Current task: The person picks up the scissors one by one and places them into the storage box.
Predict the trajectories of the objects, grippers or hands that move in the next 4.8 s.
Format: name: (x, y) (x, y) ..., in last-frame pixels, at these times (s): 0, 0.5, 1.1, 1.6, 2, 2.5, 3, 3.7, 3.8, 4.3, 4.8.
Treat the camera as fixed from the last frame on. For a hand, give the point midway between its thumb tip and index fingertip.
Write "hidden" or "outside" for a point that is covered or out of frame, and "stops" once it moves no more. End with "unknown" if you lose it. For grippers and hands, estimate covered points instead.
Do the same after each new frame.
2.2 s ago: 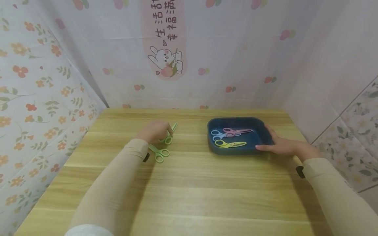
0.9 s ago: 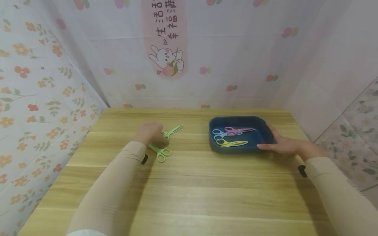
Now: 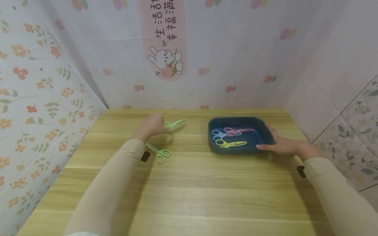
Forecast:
light green scissors: (174, 125) (194, 117) (220, 117) (233, 130) (242, 137) stops
left hand: (168, 130) (187, 124) (215, 123) (230, 135) (239, 141) (238, 143) (237, 138) (229, 130) (226, 128) (208, 120) (182, 120)

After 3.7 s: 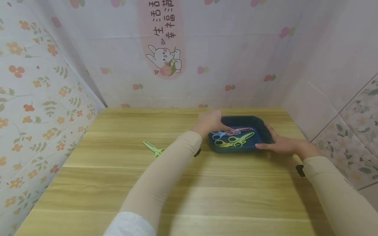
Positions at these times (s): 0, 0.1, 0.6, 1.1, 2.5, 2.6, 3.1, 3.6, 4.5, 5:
light green scissors: (155, 150) (155, 150) (155, 150) (155, 150) (157, 149) (157, 147) (160, 145) (160, 145) (161, 138) (160, 138)
left hand: (228, 129) (225, 127) (207, 119) (181, 119) (158, 145) (160, 145) (160, 148) (157, 154) (153, 143) (153, 142)

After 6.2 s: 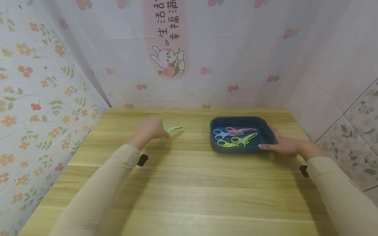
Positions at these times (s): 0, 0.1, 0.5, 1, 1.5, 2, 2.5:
light green scissors: (169, 130) (173, 128) (194, 122) (235, 122) (252, 136) (250, 138) (250, 140)
left hand: (165, 135) (168, 134) (190, 127) (233, 127) (254, 140) (254, 141) (236, 127)

